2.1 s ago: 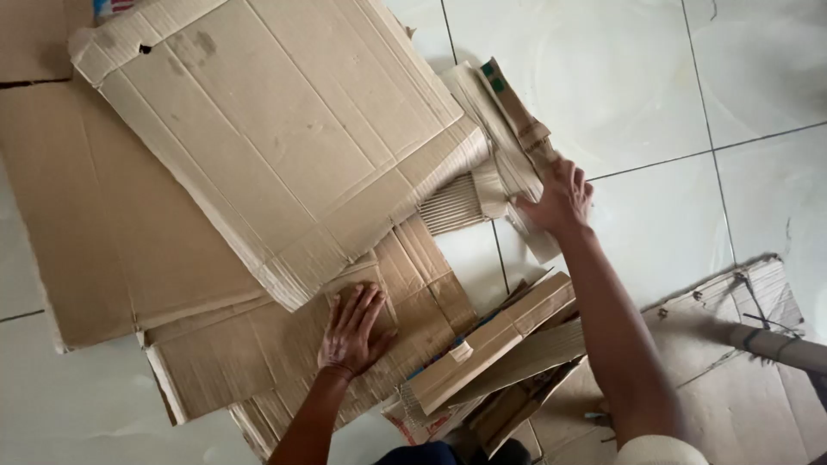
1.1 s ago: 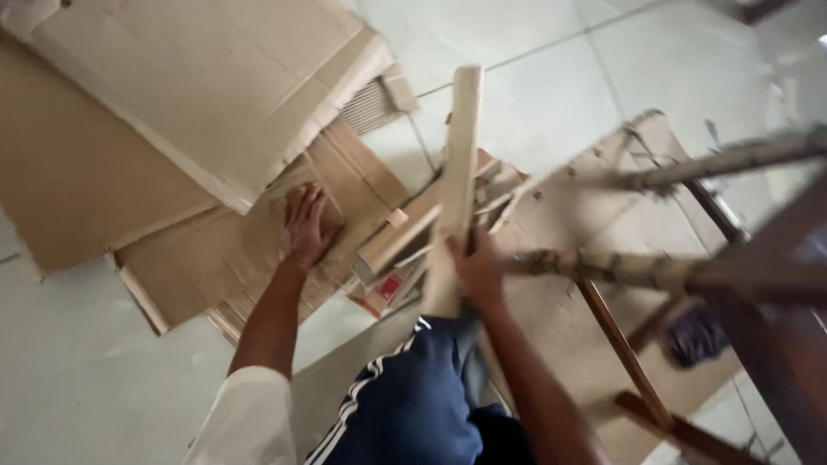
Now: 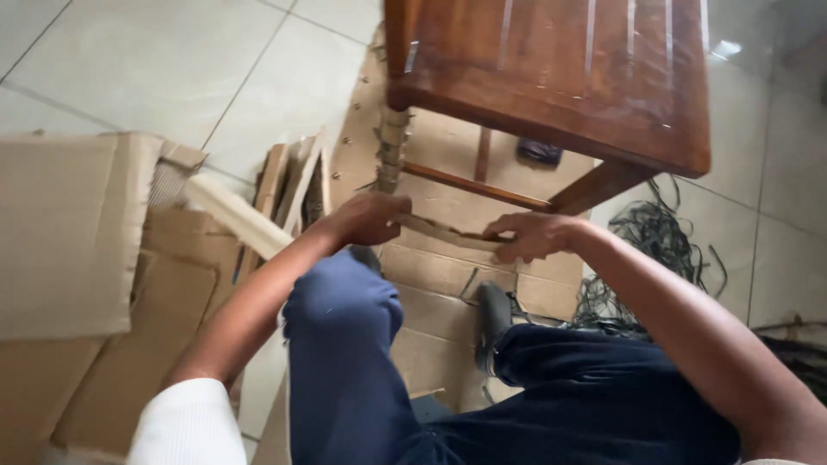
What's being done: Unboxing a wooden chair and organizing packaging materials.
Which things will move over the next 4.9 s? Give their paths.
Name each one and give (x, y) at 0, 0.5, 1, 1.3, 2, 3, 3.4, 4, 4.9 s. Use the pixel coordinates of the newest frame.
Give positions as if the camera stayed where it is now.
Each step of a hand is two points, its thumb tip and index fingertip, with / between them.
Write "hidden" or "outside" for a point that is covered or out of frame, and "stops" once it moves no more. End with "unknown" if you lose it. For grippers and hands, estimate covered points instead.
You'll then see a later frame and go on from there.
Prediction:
short folded cardboard strip: (450, 235) (479, 200) (483, 191) (481, 194) (477, 201) (481, 194) (479, 201) (481, 203) (487, 198)
left hand: (396, 227)/(403, 214) (446, 198)/(452, 191) (451, 213)/(459, 182) (442, 211)/(449, 183) (435, 206)/(433, 199) (439, 207)/(449, 191) (445, 205)/(455, 187) (439, 204)/(442, 195) (455, 212)/(446, 194)
right hand: (494, 261)/(486, 240) (530, 232)/(529, 227) (523, 219)/(522, 207) (521, 218)/(517, 193) (518, 222)/(518, 212) (514, 219)/(505, 197) (508, 216)/(504, 201) (514, 218)/(512, 214) (508, 225)/(522, 193)

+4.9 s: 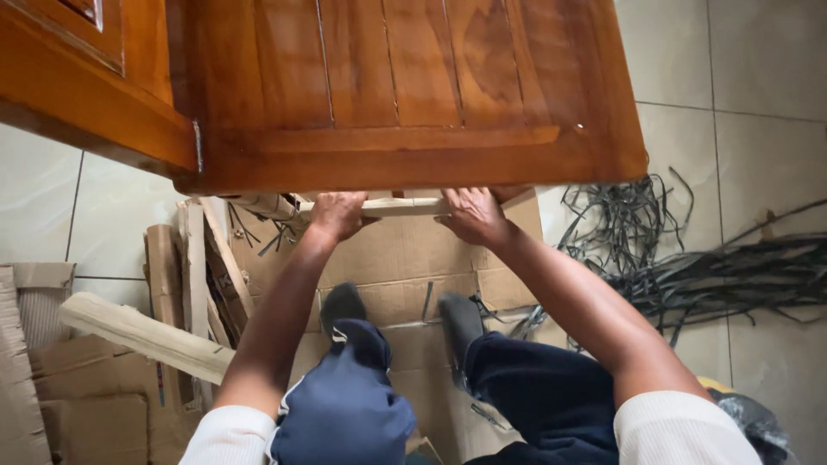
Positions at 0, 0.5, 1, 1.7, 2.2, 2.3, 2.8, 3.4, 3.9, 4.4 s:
short folded cardboard strip: (398, 207) (408, 215) (475, 330) stops
black plastic twine strand: hidden hidden hidden (565, 281) (541, 280) (550, 277) (519, 259) (495, 271) (506, 293) (515, 259)
left hand: (377, 219)/(363, 199) (383, 216)/(378, 168) (477, 246)/(487, 208) (523, 287)/(524, 271) (486, 288)/(486, 282) (492, 283)/(489, 277) (503, 270)/(494, 274) (494, 276)/(489, 270) (468, 292)/(468, 285) (508, 258)/(501, 266)
right hand: (437, 222)/(442, 182) (501, 238)/(492, 215) (625, 256)/(627, 248) (570, 282)/(575, 272) (557, 269)/(560, 263) (571, 265)/(571, 259) (529, 271)/(525, 268) (495, 280)/(492, 280) (561, 264)/(558, 267) (534, 270)/(531, 265)

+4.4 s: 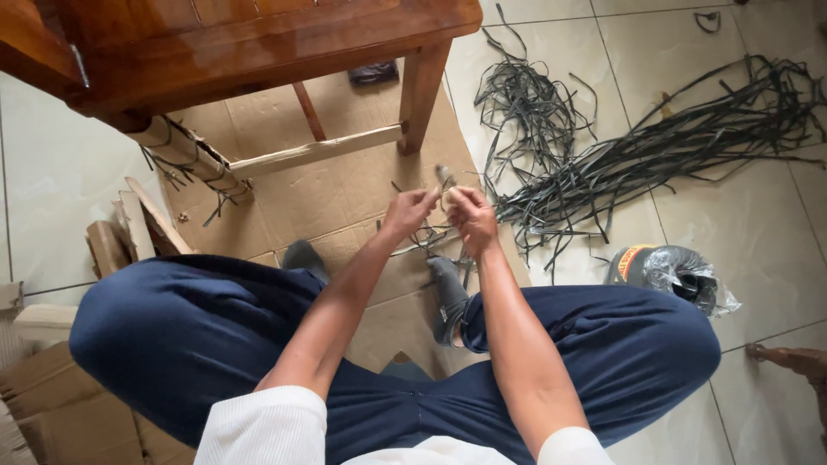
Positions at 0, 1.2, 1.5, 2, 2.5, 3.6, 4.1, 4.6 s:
short folded cardboard strip: (317, 151) (317, 151) (317, 151) (317, 151) (317, 151) (317, 151) (263, 102) (278, 124)
black plastic twine strand: (442, 189) (432, 185) (431, 190) (446, 188) (428, 187) (411, 202) (390, 199) (382, 201)
left hand: (437, 191)/(436, 203) (386, 157)/(391, 161) (380, 174)/(360, 170) (447, 191)/(443, 187) (426, 170)/(425, 169) (334, 144)/(332, 135) (334, 166)/(345, 141) (352, 158)/(348, 123)
right hand: (458, 191)/(455, 188) (476, 199)/(480, 198) (481, 188)/(486, 181) (458, 174)/(463, 161) (442, 183)/(437, 185) (415, 189)/(415, 195) (394, 205)/(397, 214) (388, 207)/(390, 214)

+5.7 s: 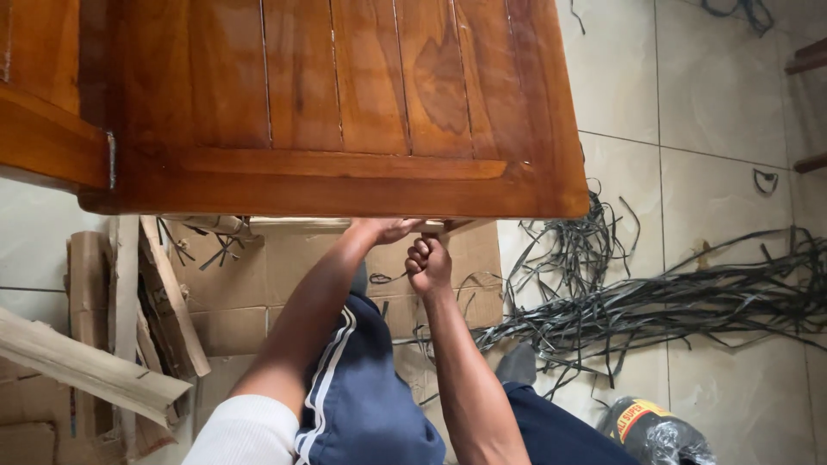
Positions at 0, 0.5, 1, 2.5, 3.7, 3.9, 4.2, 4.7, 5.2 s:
black plastic twine strand: (407, 270) (408, 279) (413, 278) hidden hidden hidden (440, 227) (429, 232) (433, 233)
right hand: (426, 236)/(428, 238) (424, 239)/(425, 247) (426, 240)/(425, 241) (434, 181)/(443, 170) (431, 183)/(436, 176) (432, 187)/(436, 180) (447, 233)/(441, 230) (421, 232)/(416, 223) (435, 243)/(430, 238)

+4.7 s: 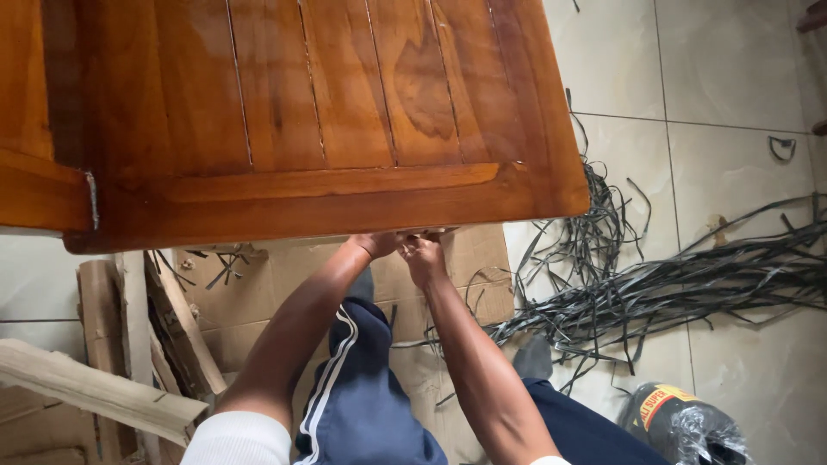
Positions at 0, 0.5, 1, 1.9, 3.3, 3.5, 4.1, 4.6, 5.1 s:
short folded cardboard strip: hidden (327, 240) (339, 233) (347, 228) hidden hidden hidden hidden hidden
black plastic twine strand: (421, 234) (425, 236) (427, 234) (435, 227) (437, 241) (436, 242) (429, 241) (433, 240) (435, 238)
left hand: (411, 230)/(417, 215) (415, 220)/(410, 213) (417, 217)/(406, 203) (429, 211)/(424, 205) (412, 222)/(412, 212) (413, 228)/(414, 214) (431, 236)/(431, 223) (436, 234)/(432, 219) (434, 229)/(429, 217)
right hand: (414, 235)/(408, 225) (428, 246)/(423, 240) (436, 253)/(438, 252) (446, 249)/(449, 245) (449, 254)/(451, 248) (444, 253)/(451, 249) (439, 249)/(441, 243) stops

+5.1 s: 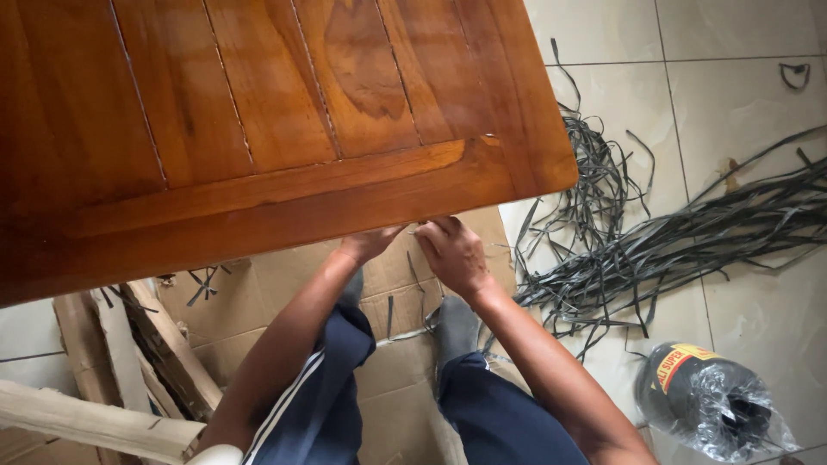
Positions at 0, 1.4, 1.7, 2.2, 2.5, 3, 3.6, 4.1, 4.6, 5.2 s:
left hand: (412, 216)/(407, 203) (405, 217)/(401, 204) (385, 214)/(388, 206) (407, 218)/(408, 199) (403, 211)/(401, 201) (394, 208)/(395, 197) (394, 202)/(394, 193) (394, 214)/(395, 206) (394, 214)/(394, 200) (400, 211)/(401, 197)
right hand: (418, 235)/(421, 232) (414, 224)/(415, 219) (421, 221)/(416, 225) (424, 217)/(423, 218) (421, 218)/(418, 220) (420, 226)/(419, 225) (421, 230)/(422, 231) (425, 221)/(425, 219) (411, 216)/(416, 212) (417, 216)/(419, 212)

